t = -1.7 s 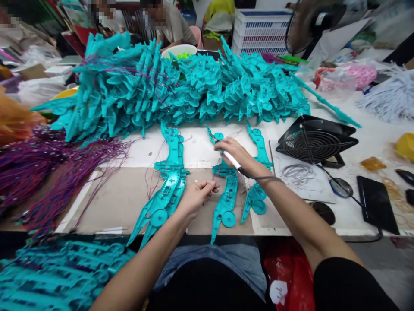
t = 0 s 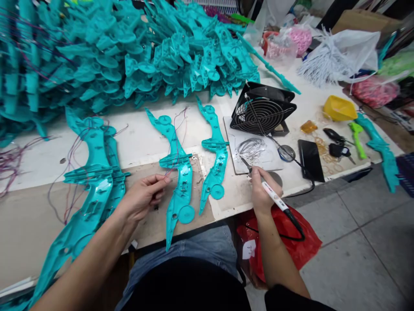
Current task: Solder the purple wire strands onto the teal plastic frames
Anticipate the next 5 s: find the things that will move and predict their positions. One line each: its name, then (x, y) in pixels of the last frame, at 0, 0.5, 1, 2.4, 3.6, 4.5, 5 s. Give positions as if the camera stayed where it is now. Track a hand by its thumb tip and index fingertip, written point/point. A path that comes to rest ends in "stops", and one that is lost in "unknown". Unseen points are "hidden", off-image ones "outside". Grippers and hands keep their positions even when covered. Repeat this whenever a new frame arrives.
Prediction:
white soldering iron: (269, 190) (267, 188) (266, 192) (221, 220) (197, 193) (216, 228) (221, 232)
left hand: (174, 178)/(169, 182) (176, 178)/(173, 180) (178, 175)/(176, 176) (181, 176)/(179, 180) (175, 183)/(178, 180) (176, 187)/(177, 191) (176, 187)/(177, 191)
right hand: (257, 169)/(254, 166) (252, 167)/(250, 164) (247, 171)/(243, 167) (203, 200)/(196, 195) (180, 179)/(176, 167) (197, 211)/(187, 208) (200, 211)/(189, 207)

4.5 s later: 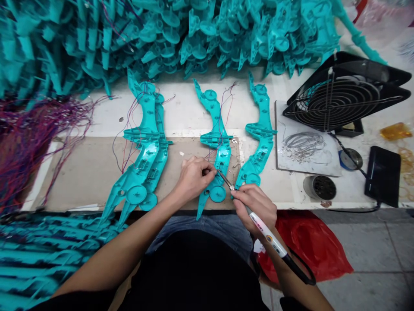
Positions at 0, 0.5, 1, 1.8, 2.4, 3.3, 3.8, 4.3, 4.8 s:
white soldering iron: (260, 225) (265, 230) (271, 215) (279, 197) (277, 188) (248, 160) (263, 160) (292, 159) (361, 157)
teal plastic frame: (222, 150) (222, 150) (222, 150) (225, 151) (212, 145) (145, 140) stops
purple wire strand: (219, 143) (219, 141) (220, 140) (223, 141) (210, 132) hidden hidden hidden hidden
left hand: (215, 170)/(214, 175) (214, 170)/(214, 175) (214, 171)/(215, 175) (216, 177)/(207, 177) (215, 174)/(208, 145) (82, 90)/(72, 77) outside unknown
right hand: (237, 200)/(230, 195) (240, 201)/(233, 194) (250, 189)/(247, 180) (266, 173)/(264, 162) (263, 166)/(269, 154) (237, 163)/(242, 142) unknown

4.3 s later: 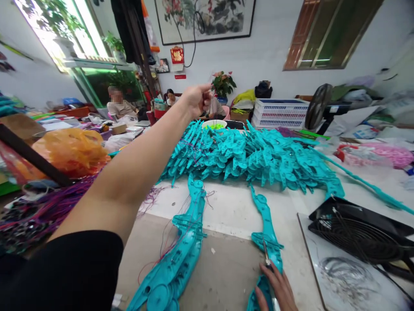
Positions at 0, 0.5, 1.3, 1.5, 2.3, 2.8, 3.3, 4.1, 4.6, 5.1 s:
white soldering iron: (311, 301) outside outside (316, 300) outside outside outside outside outside outside
purple wire strand: (208, 108) (256, 182) (258, 279) (257, 281) (254, 247) (258, 246) stops
left hand: (210, 84)/(210, 90) (271, 159)/(258, 166) (254, 296)/(262, 268) (244, 286)/(247, 279) (252, 266)/(247, 269) (256, 274)/(254, 278) stops

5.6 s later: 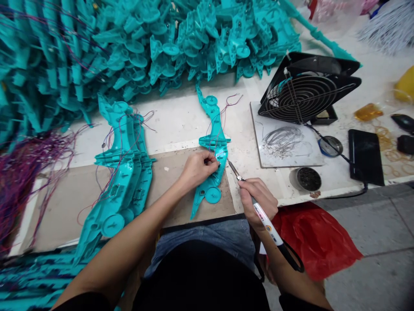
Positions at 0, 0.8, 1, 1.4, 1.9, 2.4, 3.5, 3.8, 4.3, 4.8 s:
white soldering iron: (262, 216) (244, 170) (241, 169) (238, 181) (254, 211) (255, 224) (257, 224) (258, 224) (253, 208) (241, 201)
left hand: (216, 163)/(215, 166) (216, 163)/(214, 166) (216, 163)/(215, 165) (214, 166)/(215, 161) (210, 170)/(209, 173) (209, 171)/(211, 173) (210, 170)/(211, 173) (209, 171)/(211, 174) (204, 163)/(203, 157) (211, 178)/(203, 170)
right hand: (243, 189)/(237, 182) (228, 155)/(231, 136) (227, 153)/(226, 136) (222, 165)/(220, 149) (230, 191)/(228, 176) (233, 200)/(227, 194) (236, 200)/(231, 193) (237, 200)/(232, 192) (238, 186)/(238, 175) (226, 180)/(229, 167)

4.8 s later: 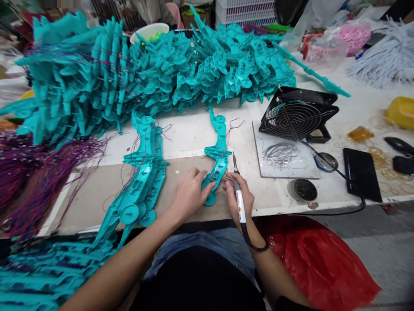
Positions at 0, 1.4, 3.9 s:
white soldering iron: (240, 202) (230, 158) (57, 245)
teal plastic frame: (142, 167) (142, 167) outside
teal plastic frame: (221, 159) (208, 170) outside
stack of teal plastic frames: (153, 171) (153, 171) outside
left hand: (215, 181)/(208, 175) (200, 200)/(202, 179) outside
right hand: (228, 183)/(230, 172) (225, 149)/(217, 140) (24, 254)/(27, 192)

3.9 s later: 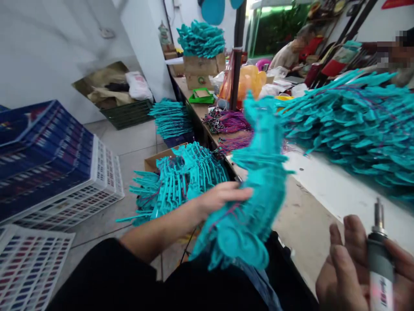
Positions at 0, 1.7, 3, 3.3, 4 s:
white soldering iron: (382, 281) outside outside outside outside
left hand: (252, 193)/(259, 194) (276, 171)/(273, 163) unknown
right hand: (330, 240)/(392, 234) outside outside outside outside

